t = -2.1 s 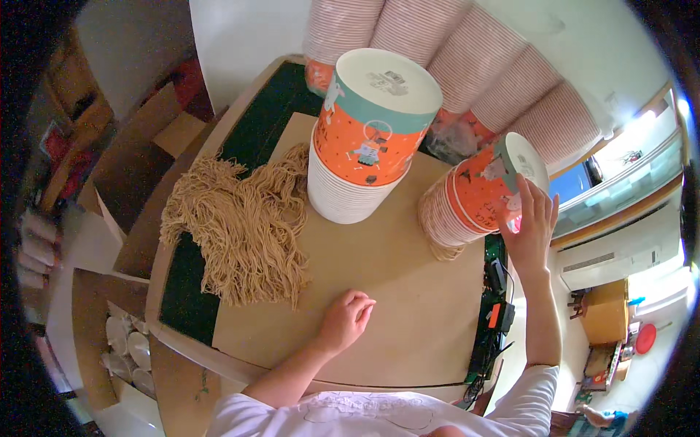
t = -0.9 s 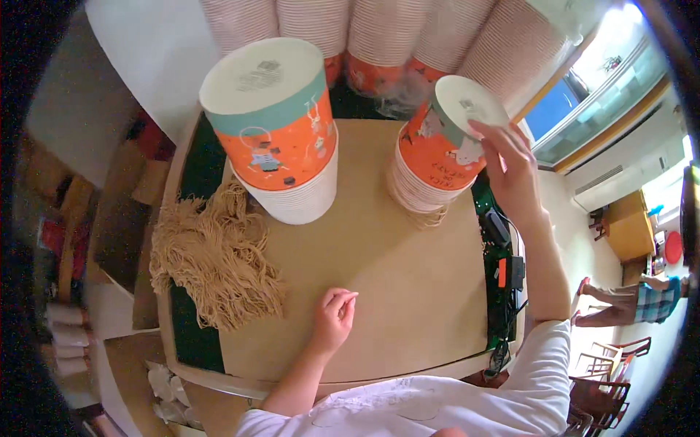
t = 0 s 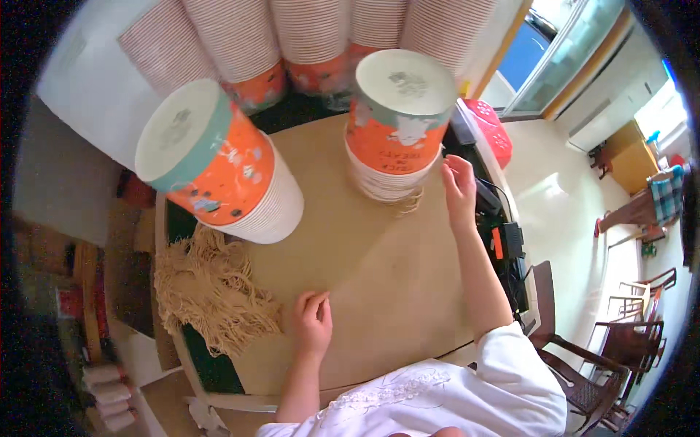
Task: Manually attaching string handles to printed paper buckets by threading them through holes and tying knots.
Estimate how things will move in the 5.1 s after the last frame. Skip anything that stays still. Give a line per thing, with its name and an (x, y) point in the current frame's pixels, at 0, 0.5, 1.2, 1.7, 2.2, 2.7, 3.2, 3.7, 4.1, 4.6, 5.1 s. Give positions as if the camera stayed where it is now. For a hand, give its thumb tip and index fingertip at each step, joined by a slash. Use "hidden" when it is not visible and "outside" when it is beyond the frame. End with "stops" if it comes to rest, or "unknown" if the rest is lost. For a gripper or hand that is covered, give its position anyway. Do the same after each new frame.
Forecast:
orange printed paper bucket with teal band: (206, 153) (206, 153) (206, 153) (206, 153) (206, 153) (214, 150) (220, 146) (218, 143) (166, 119) (166, 65) (292, 351)
left hand: (325, 300)/(325, 295) (323, 300)/(323, 294) (321, 299)/(321, 295) (281, 289)/(274, 282) (193, 206)/(197, 202) (194, 202)/(198, 200) (195, 201)/(200, 200) (194, 197)/(198, 201) (156, 190)/(166, 191) (105, 87)/(141, 64) (234, 283)/(259, 264)
right hand: (446, 165)/(450, 157) (444, 148)/(443, 147) (448, 151)/(447, 151) (447, 175)/(451, 168) (289, 150)/(287, 152) (284, 134)/(287, 142) (289, 138)/(289, 143) (290, 133)/(290, 142) (265, 93)/(263, 107) (210, 27)/outside (336, 309)/(307, 271)

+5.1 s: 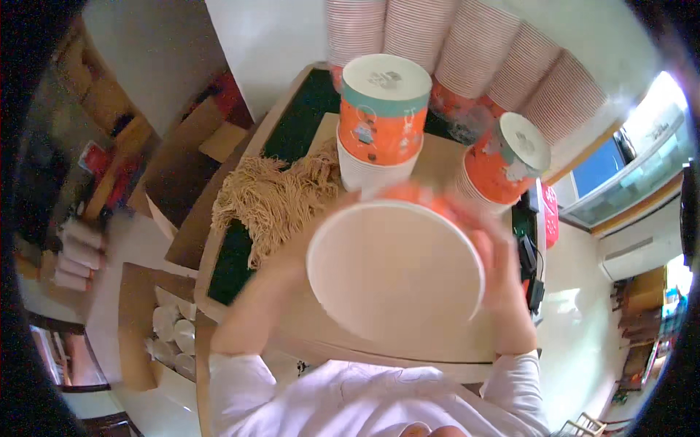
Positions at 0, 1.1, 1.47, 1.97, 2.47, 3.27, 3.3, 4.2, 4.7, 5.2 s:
orange printed paper bucket with teal band: (396, 265) (430, 283) (430, 283) (430, 283) (430, 283) (430, 283) (430, 283) (430, 283) (431, 286) (428, 330)
piece of tan twine: hidden hidden hidden hidden (362, 348) (494, 333) (495, 333) (416, 337) (529, 344) (407, 305)
left hand: (341, 206)/(362, 206) (305, 274)/(303, 267) (289, 253)/(288, 252) (293, 249)/(287, 242) (368, 358)/(367, 354) (368, 362)/(365, 358) (371, 363)/(369, 358) (411, 342)/(409, 341) (401, 257)/(404, 240) (371, 308)/(379, 291)
right hand: (471, 230)/(452, 205) (480, 272)/(486, 256) (468, 324)/(468, 317) (375, 363)/(369, 356) (367, 335)/(360, 334) (478, 325)/(478, 320) (473, 325)/(474, 320) (418, 347)/(417, 340) (565, 303)/(561, 300) (408, 311)/(404, 305)

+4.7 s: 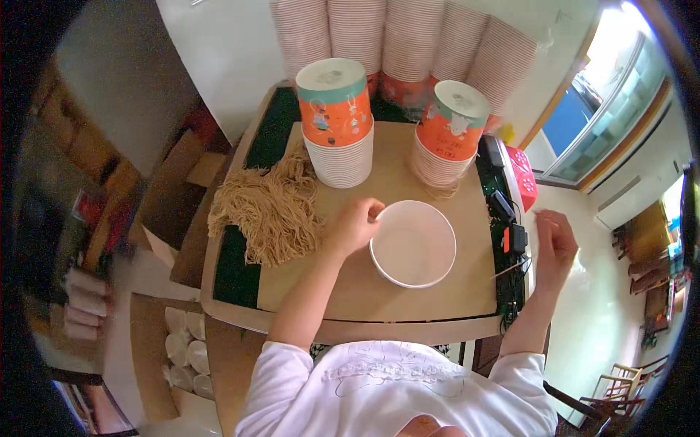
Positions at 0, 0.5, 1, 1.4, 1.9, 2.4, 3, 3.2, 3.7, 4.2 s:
orange printed paper bucket with teal band: (412, 244) (417, 275) stops
piece of tan twine: (512, 268) (392, 260) (379, 271) (383, 271) (385, 267) (380, 262) (378, 262) stops
left hand: (380, 223)/(380, 208) (361, 269)/(365, 254) (376, 280)/(383, 258) (378, 278)/(379, 269) (372, 259)/(371, 277) (373, 260)/(369, 272) (367, 259)/(366, 258) (364, 257)/(369, 250) (364, 264)/(373, 254) (365, 264)/(372, 253)
right hand: (534, 220)/(530, 219) (393, 265)/(389, 261) (387, 275)/(382, 276) (388, 276)/(387, 273) (385, 277)/(385, 265) (383, 269)/(383, 265) (383, 265)/(382, 266) stops

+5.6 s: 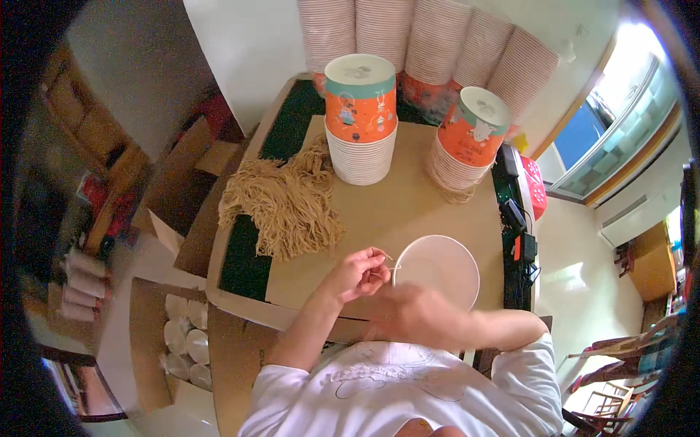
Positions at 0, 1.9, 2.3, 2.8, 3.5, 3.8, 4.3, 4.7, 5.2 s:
orange printed paper bucket with teal band: (436, 275) (428, 297) stops
piece of tan twine: (393, 265) (400, 254) (399, 253) (397, 259) (400, 253) (401, 250) (399, 252) stops
left hand: (380, 254)/(383, 258) (391, 258)/(389, 260) (397, 259)/(397, 255) (392, 248)/(395, 255) (396, 253)/(399, 251) (397, 253)/(397, 251) (394, 252)/(395, 247) (397, 254)/(396, 250) (391, 258)/(391, 256)
right hand: (393, 322)/(387, 313) (406, 244)/(407, 242) (405, 247)/(405, 245) (406, 253)/(407, 250) (415, 260)/(405, 249) (413, 245)/(406, 240) (403, 251)/(404, 250) stops

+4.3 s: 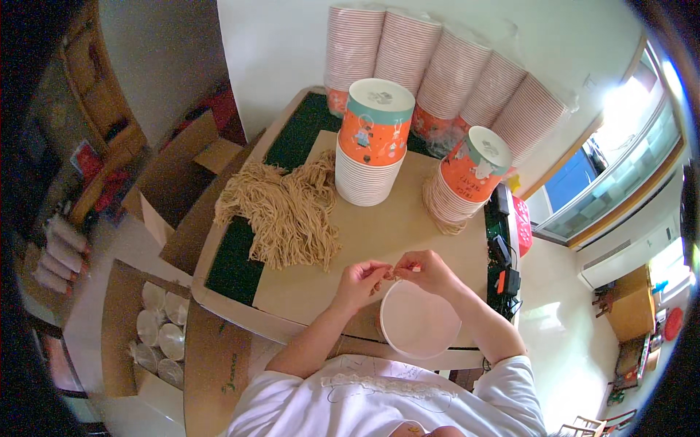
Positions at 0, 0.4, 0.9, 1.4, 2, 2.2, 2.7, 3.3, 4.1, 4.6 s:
piece of tan twine: (392, 273) (392, 275) (393, 277) (396, 280) (408, 280) (409, 277) stops
left hand: (387, 273)/(388, 269) (389, 275)/(389, 271) (383, 279)/(382, 277) (389, 279)/(389, 276) (401, 276)/(399, 275) (402, 280)/(399, 279) (401, 283)/(397, 281) (405, 279)/(404, 277) stops
right hand: (396, 273)/(397, 272) (399, 272)/(399, 272) (401, 271)/(400, 271) (403, 274)/(403, 277) (412, 278)/(411, 282) (414, 277)/(413, 280) stops

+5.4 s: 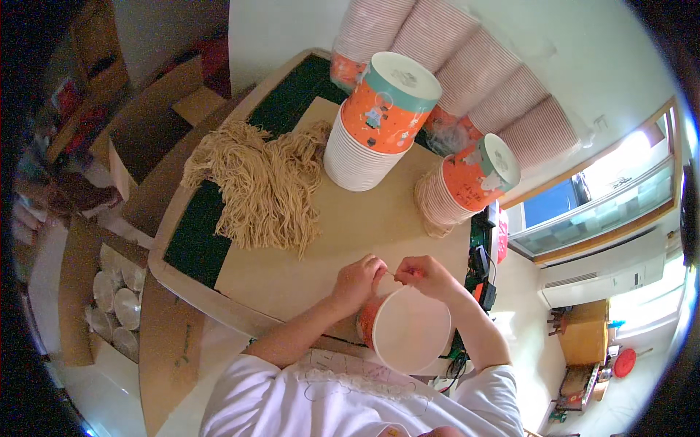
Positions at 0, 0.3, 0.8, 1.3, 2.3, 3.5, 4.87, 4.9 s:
orange printed paper bucket with teal band: (407, 328) (408, 327) (406, 328) (392, 332) (392, 328) (388, 300) (342, 284) (342, 284)
piece of tan twine: (393, 274) (399, 266) (403, 273) (403, 286) (404, 286) hidden (440, 311) (443, 311)
left hand: (384, 269)/(381, 269) (392, 261)/(389, 260) (390, 264)/(388, 263) (400, 286)/(402, 280) (398, 282)/(395, 281) (351, 280)/(354, 267) (319, 254)/(323, 243) (317, 252)/(323, 242)
right hand: (398, 276)/(399, 279) (401, 268)/(401, 275) (406, 275)/(406, 282) (409, 286)/(406, 294) (409, 291)/(409, 284) (447, 301)/(446, 297) (529, 324)/(531, 317) (530, 328)/(533, 321)

